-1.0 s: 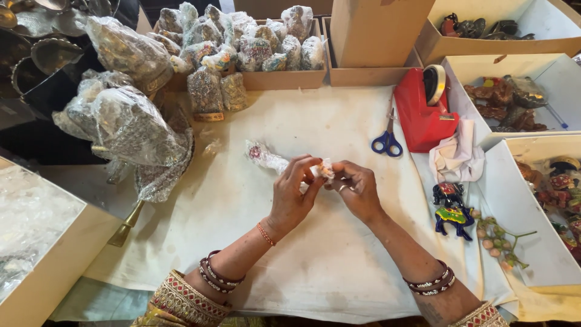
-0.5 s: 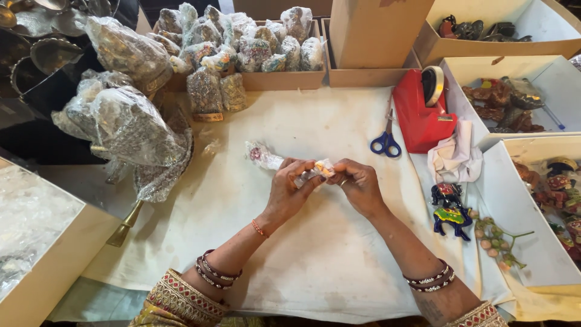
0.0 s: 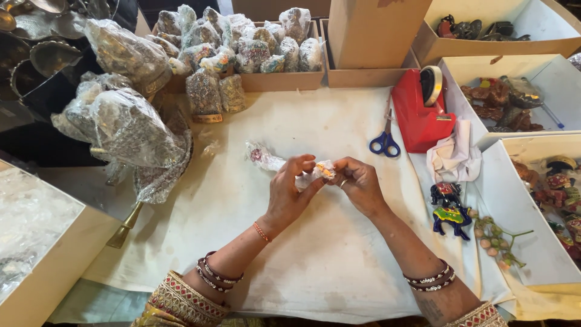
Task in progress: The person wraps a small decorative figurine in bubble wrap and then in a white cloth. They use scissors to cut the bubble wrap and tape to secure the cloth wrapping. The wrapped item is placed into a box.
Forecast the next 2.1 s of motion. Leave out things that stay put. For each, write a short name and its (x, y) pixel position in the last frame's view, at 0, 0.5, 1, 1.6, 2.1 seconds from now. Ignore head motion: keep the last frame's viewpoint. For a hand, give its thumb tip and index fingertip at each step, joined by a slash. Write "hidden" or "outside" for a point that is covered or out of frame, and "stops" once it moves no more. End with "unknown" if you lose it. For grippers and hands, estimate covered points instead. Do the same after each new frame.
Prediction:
small figurine in white bubble wrap: (288, 166) (288, 169) (288, 173) (278, 177) (275, 175)
blue-handled scissors: (386, 135) (386, 135) (386, 135) (383, 134) (384, 154)
left hand: (324, 180)/(316, 162) (323, 182)/(317, 181) (320, 178)/(311, 161) (313, 170)/(304, 159) (313, 176)/(300, 152)
right hand: (333, 177)/(331, 171) (332, 169)/(328, 167) (335, 164)/(333, 164) (366, 158)/(376, 140) (373, 162)/(390, 151)

